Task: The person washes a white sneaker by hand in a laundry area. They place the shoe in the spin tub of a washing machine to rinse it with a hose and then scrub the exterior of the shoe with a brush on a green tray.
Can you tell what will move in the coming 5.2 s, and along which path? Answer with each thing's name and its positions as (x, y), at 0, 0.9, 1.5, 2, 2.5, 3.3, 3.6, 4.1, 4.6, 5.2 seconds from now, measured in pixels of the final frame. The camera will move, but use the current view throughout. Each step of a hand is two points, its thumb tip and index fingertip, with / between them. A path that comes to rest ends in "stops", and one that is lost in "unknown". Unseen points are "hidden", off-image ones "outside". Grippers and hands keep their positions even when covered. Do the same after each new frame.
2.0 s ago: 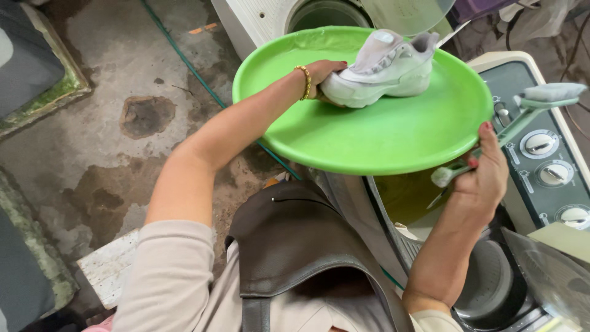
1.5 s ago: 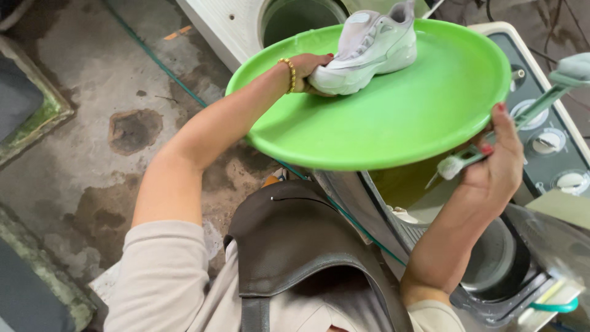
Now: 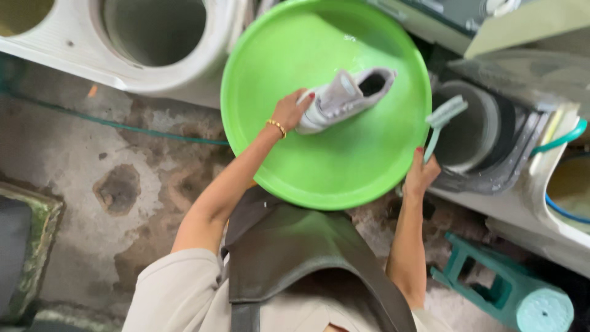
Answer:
round green plastic tray: (325, 103) (342, 109) (320, 115) stops
white sneaker: (345, 100) (363, 110) (349, 114) (340, 111) (337, 104) (348, 100) (342, 109) (336, 112) (331, 110) (320, 94)
mint green scrub brush: (436, 132) (442, 153) (358, 130) (375, 110) (389, 105) (399, 107) (392, 116) (412, 117) (398, 126) (383, 111)
left hand: (312, 96)/(307, 91) (334, 142)/(333, 97) (342, 136)/(329, 126) (335, 137)/(324, 128) (330, 133)/(308, 105) (311, 121)/(319, 98) (312, 110)/(328, 90) (330, 143)/(328, 95) (368, 107)/(363, 98) (344, 100)/(337, 93)
right hand: (420, 149)/(417, 149) (422, 168)/(424, 168) (383, 150)/(391, 136) (382, 128)/(387, 118) (387, 129)/(393, 119) (403, 126)/(405, 125) (409, 130)/(415, 122) (414, 131)/(418, 125) (413, 140)/(415, 129) (399, 136)/(405, 124)

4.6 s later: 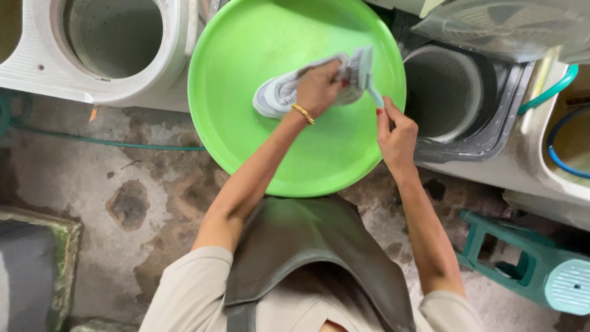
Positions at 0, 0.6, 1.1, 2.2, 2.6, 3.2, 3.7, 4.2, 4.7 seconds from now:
white sneaker: (307, 88) (289, 71) (290, 77) (283, 91) (289, 93) (285, 94) stops
mint green scrub brush: (374, 92) (356, 79) (380, 88) (306, 98) (340, 62) (316, 94) (329, 90) (337, 63) (332, 75)
left hand: (343, 78)/(337, 70) (315, 73)/(306, 68) (307, 97)/(311, 81) (271, 132)/(275, 111) (271, 140)/(280, 123) (284, 121)/(283, 123) (281, 123)/(282, 127) (283, 120)/(283, 124) (278, 107)/(280, 105)
right hand: (391, 105)/(392, 93) (375, 103)/(380, 89) (383, 98)/(387, 88) (333, 96)/(332, 88) (344, 79)/(349, 80) (338, 95)/(342, 92) (349, 88)/(354, 86) (342, 74)/(351, 77) (341, 86)/(347, 87)

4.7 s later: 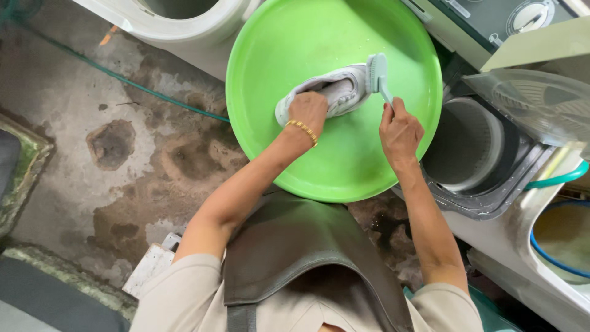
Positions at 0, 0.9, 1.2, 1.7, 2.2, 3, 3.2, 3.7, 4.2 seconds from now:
mint green scrub brush: (384, 92) (364, 94) (379, 91) (401, 81) (391, 78) (402, 76) (386, 80) (383, 80) (411, 63)
left hand: (318, 103)/(319, 101) (340, 85)/(338, 76) (336, 93)/(339, 77) (334, 99)/(337, 80) (328, 83)/(342, 78) (358, 86)/(351, 81) (357, 86)/(353, 84) (357, 87)/(355, 85) (358, 88)/(356, 88)
right hand: (390, 106)/(393, 108) (380, 106)/(384, 107) (395, 100)/(398, 100) (397, 92)/(402, 96) (391, 91)/(396, 94) (400, 89)/(406, 94) (392, 92)/(398, 89) (400, 87)/(407, 87) (404, 80)/(411, 79)

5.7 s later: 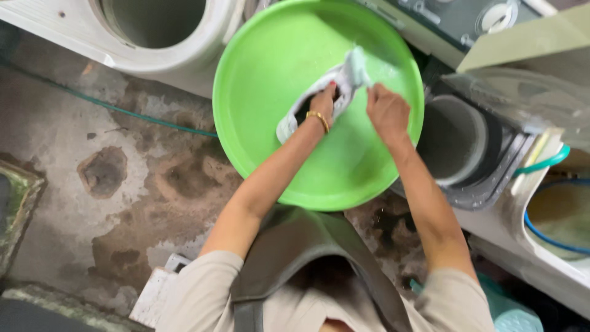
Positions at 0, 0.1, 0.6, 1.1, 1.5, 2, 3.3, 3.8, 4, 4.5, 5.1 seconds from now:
white sneaker: (318, 102) (318, 104) (317, 103) (319, 103) (319, 105) (318, 101) (320, 101) (320, 100) (318, 106) (331, 78) (333, 77)
mint green scrub brush: (366, 81) (387, 76) (372, 79) (363, 79) (377, 63) (363, 66) (400, 104) (363, 117) (361, 122) (390, 109) (366, 136)
left hand: (331, 84)/(336, 91) (331, 84)/(334, 91) (330, 83)/(332, 90) (332, 81)/(331, 90) (332, 85)/(327, 94) (333, 81)/(330, 92) (326, 71)/(310, 56) (340, 91)/(316, 77) (338, 94)/(306, 70) (342, 79)/(337, 21) (334, 105)/(336, 57)
right hand: (375, 85)/(382, 93) (382, 79)/(389, 89) (375, 89)/(382, 94) (374, 82)/(382, 89) (373, 72)/(382, 79) (366, 78)/(374, 82) (401, 105)/(396, 100) (386, 128)/(364, 107) (371, 120)/(362, 110) (395, 126)/(397, 113) (364, 142)/(366, 127)

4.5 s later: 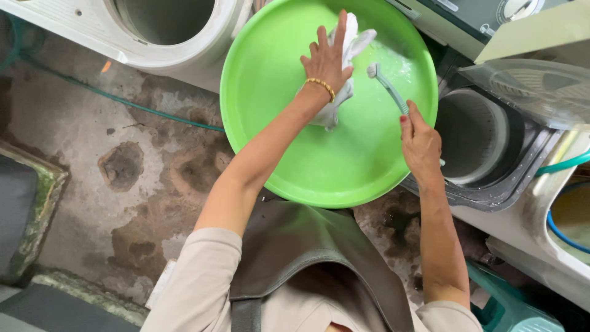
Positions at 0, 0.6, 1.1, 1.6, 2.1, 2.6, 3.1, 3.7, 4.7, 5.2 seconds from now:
white sneaker: (337, 72) (339, 70) (333, 73) (332, 72) (330, 69) (331, 69) (331, 68) (330, 71) (319, 62) (376, 57)
mint green scrub brush: (399, 101) (375, 131) (372, 105) (368, 114) (359, 122) (357, 133) (354, 129) (357, 118) (365, 123) (386, 129)
left hand: (350, 73)/(342, 13) (342, 99)/(343, 50) (337, 91)/(338, 54) (336, 94)/(336, 55) (335, 92)/(336, 51) (336, 93)/(336, 49) (335, 89)/(337, 50) (333, 93)/(336, 51) (349, 45)/(326, 4) (371, 71)/(368, 18)
right hand: (405, 120)/(406, 105) (372, 137)/(374, 121) (359, 113)/(361, 101) (355, 124)/(356, 111) (351, 126)/(354, 113) (356, 131)/(359, 118) (355, 121)/(356, 107) (348, 117)/(348, 103) (362, 123)/(365, 114) (366, 114)/(371, 100)

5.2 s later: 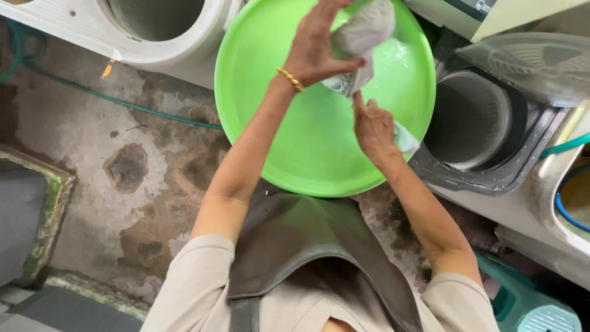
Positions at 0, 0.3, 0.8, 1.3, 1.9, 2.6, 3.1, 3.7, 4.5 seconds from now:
white sneaker: (360, 46) (380, 62) (363, 46) (357, 43) (352, 42) (352, 43) (349, 40) (349, 48) (343, 40)
mint green scrub brush: (380, 120) (376, 125) (358, 115) (369, 114) (367, 122) (356, 114) (353, 109) (354, 108) (357, 117)
left hand: (358, 61)/(349, 7) (387, 77)/(390, 41) (361, 52)/(364, 14) (357, 49)/(358, 10) (356, 45)/(357, 8) (348, 56)/(350, 21) (343, 56)/(346, 21) (343, 65)/(348, 32) (344, 56)/(345, 19)
right hand: (358, 106)/(362, 92) (356, 106)/(360, 103) (346, 101)/(350, 96) (357, 108)/(362, 96) (358, 112)/(361, 95) (349, 106)/(352, 105) (348, 102)/(351, 99) (340, 97)/(344, 98) (347, 113)/(352, 102)

